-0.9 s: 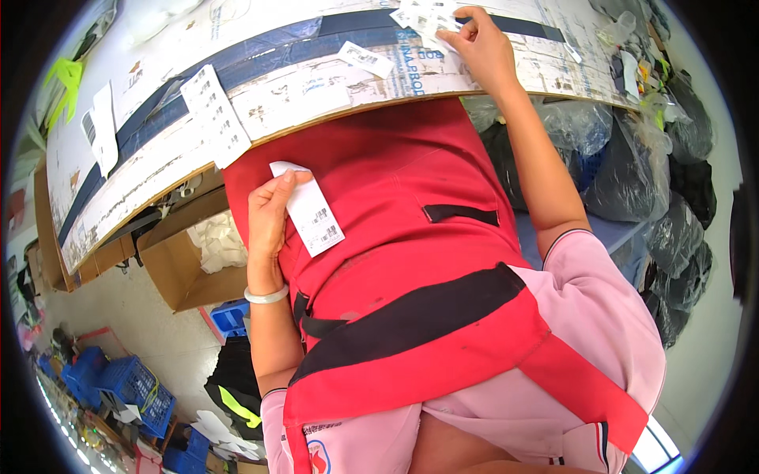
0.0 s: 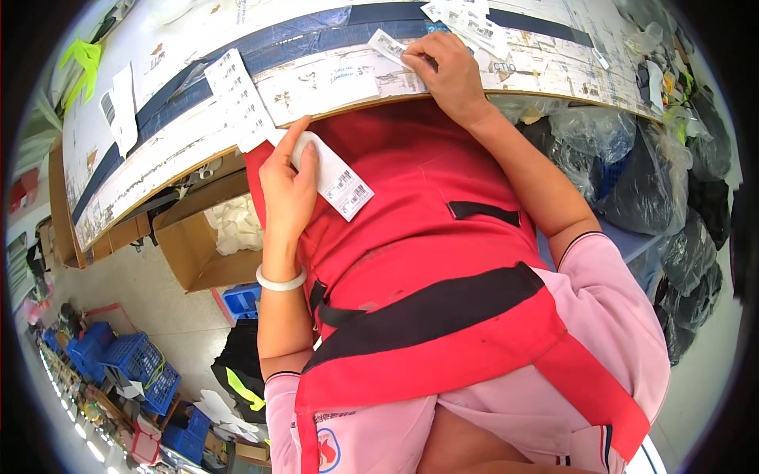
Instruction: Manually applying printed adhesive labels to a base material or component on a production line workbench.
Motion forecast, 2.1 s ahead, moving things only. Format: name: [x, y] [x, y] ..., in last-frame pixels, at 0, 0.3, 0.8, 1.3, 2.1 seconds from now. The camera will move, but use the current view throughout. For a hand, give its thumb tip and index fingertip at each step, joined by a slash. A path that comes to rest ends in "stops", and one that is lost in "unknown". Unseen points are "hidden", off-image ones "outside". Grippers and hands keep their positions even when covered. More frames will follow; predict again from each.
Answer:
small white printed label: [393, 50] [390, 51] [392, 58] [392, 59] [387, 86]
right hand: [409, 61]/[410, 52] [408, 58]/[415, 42] [411, 55]/[416, 53] [416, 61]/[423, 59] [406, 80]/[399, 75]

